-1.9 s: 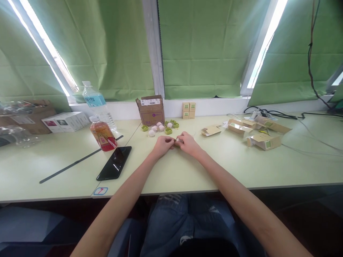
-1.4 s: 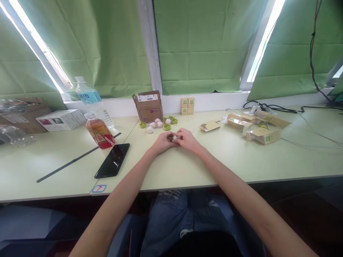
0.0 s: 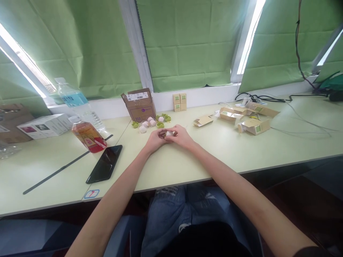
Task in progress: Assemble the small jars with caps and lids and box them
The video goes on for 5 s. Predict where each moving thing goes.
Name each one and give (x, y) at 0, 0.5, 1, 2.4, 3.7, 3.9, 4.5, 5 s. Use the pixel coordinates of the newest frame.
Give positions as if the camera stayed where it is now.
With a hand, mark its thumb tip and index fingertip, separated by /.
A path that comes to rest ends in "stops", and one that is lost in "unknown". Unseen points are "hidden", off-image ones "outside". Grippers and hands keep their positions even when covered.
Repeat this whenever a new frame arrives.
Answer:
green jar lid: (162, 134) (166, 131) (165, 127) (168, 132) (172, 132) (172, 131) stops
small clear jar: hidden hidden (183, 129) (170, 136) stops
small kraft box with green label: (204, 121) (204, 121) (204, 121) (204, 121) (204, 121) (204, 121) (202, 118) (195, 122)
left hand: (174, 142)/(171, 132) (172, 138)/(167, 132) (168, 128)/(164, 124) (170, 133)/(169, 127) (154, 127)/(154, 127) (160, 132)/(158, 129) (172, 132)/(172, 128) (172, 138)/(173, 131)
right hand: (166, 138)/(165, 129) (171, 128)/(172, 138) (179, 131)/(187, 120) (168, 141)/(170, 124) (172, 139)/(171, 130) (172, 133)/(173, 127) (191, 124)/(192, 124) (192, 126)/(189, 122)

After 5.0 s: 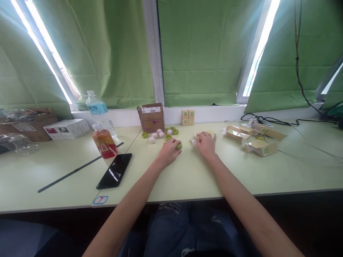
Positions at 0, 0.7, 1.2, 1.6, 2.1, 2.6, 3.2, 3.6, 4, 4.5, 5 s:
small kraft box with green label: (204, 138) (192, 145) (188, 144) (185, 139) (183, 140) (184, 142) (178, 134) (181, 136) (181, 137) (180, 143) (176, 139)
left hand: (181, 152)/(182, 145) (179, 146)/(181, 142) (179, 145)/(181, 142) (186, 146)/(177, 132) (189, 153)/(182, 132) (181, 141)/(181, 131) (180, 141)/(177, 132) (181, 144)/(180, 134) (182, 144)/(180, 133) (183, 145)/(182, 135) (178, 139)/(174, 131)
right hand: (200, 142)/(197, 138) (192, 148)/(191, 139) (186, 152)/(192, 140) (180, 146)/(185, 135) (184, 145)/(183, 133) (182, 146)/(181, 132) (186, 140)/(184, 128) (182, 144)/(183, 132) (183, 143)/(183, 132) (182, 142)/(180, 134) (179, 144)/(178, 133)

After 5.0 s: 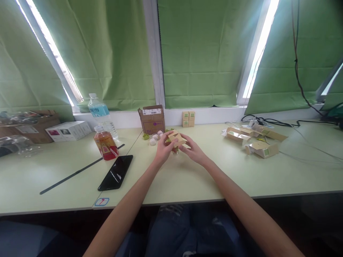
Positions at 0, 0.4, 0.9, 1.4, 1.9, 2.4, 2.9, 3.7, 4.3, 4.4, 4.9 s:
small kraft box with green label: (177, 140) (178, 138) (178, 136) (178, 135) (177, 136) (179, 139) (177, 137) (182, 143) (184, 143) (186, 145) (187, 144)
left hand: (179, 140)/(175, 132) (179, 141)/(177, 133) (179, 142)/(179, 133) (179, 143)/(178, 132) (179, 141)/(176, 130) (181, 143)/(178, 133) (182, 145)/(179, 133) (180, 148)/(180, 136) (183, 149)/(183, 149) (184, 149)/(185, 150) (186, 145)/(187, 146)
right hand: (180, 145)/(179, 134) (181, 142)/(179, 133) (180, 143)/(180, 133) (183, 142)/(180, 132) (183, 140)/(180, 132) (183, 140)/(183, 135) (182, 141)/(182, 137) (182, 149)/(184, 137) (187, 145)/(185, 139) (187, 143)/(185, 137) (190, 136)/(189, 141)

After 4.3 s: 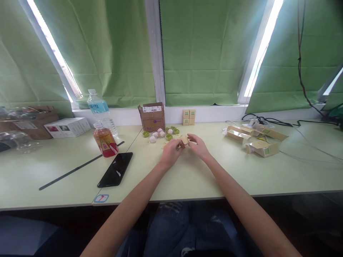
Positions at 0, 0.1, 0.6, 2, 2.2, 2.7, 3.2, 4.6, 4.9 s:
small kraft box with green label: (184, 141) (186, 143) (188, 142) (188, 148) (186, 147) (186, 147) (184, 149) stops
left hand: (183, 147)/(183, 147) (184, 147)/(185, 148) (186, 143)/(187, 144) (186, 141)/(186, 141) (178, 139)/(178, 139) (179, 144)/(173, 135) (185, 144)/(179, 132) (180, 137)/(180, 139) (183, 142)/(179, 136)
right hand: (188, 143)/(185, 137) (187, 141)/(185, 134) (191, 134)/(189, 139) (188, 141)/(184, 139) (188, 141)/(183, 138) (187, 140)/(182, 139) (184, 143)/(178, 140) (180, 153)/(178, 144) (183, 143)/(178, 140)

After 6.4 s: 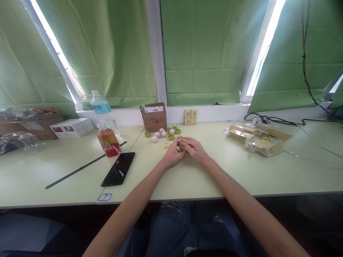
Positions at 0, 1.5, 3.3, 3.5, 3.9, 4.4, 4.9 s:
small kraft box with green label: (183, 148) (188, 146) (198, 120) stops
right hand: (184, 144)/(178, 138) (187, 144)/(185, 140) (196, 124)/(202, 115) (196, 126)/(203, 120) (197, 132)/(200, 130) (190, 141)/(196, 138) (174, 145)/(171, 140)

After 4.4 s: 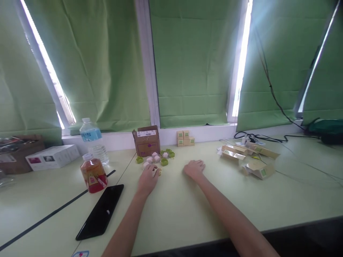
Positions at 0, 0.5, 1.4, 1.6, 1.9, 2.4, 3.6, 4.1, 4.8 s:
green jar lid: (164, 162) (166, 165) (172, 182) (179, 177) (180, 181) (180, 181) (178, 178) stops
small yellow plastic piece: (159, 170) (159, 172) (169, 169) (177, 171) (177, 170) (177, 171) hidden hidden hidden
left hand: (157, 170)/(157, 170) (161, 174)/(161, 173) (171, 169)/(171, 167) (179, 173)/(179, 173) (179, 171)/(178, 171) (179, 173)/(179, 174) (183, 182)/(179, 170) (179, 180)/(180, 171) (180, 181)/(181, 173)
right hand: (187, 166)/(192, 161) (169, 172)/(166, 166) (173, 187)/(171, 165) (177, 180)/(176, 168) (179, 172)/(176, 171) (180, 171)/(178, 172) (181, 174)/(180, 177) (181, 175)/(178, 177) (182, 178)/(183, 183)

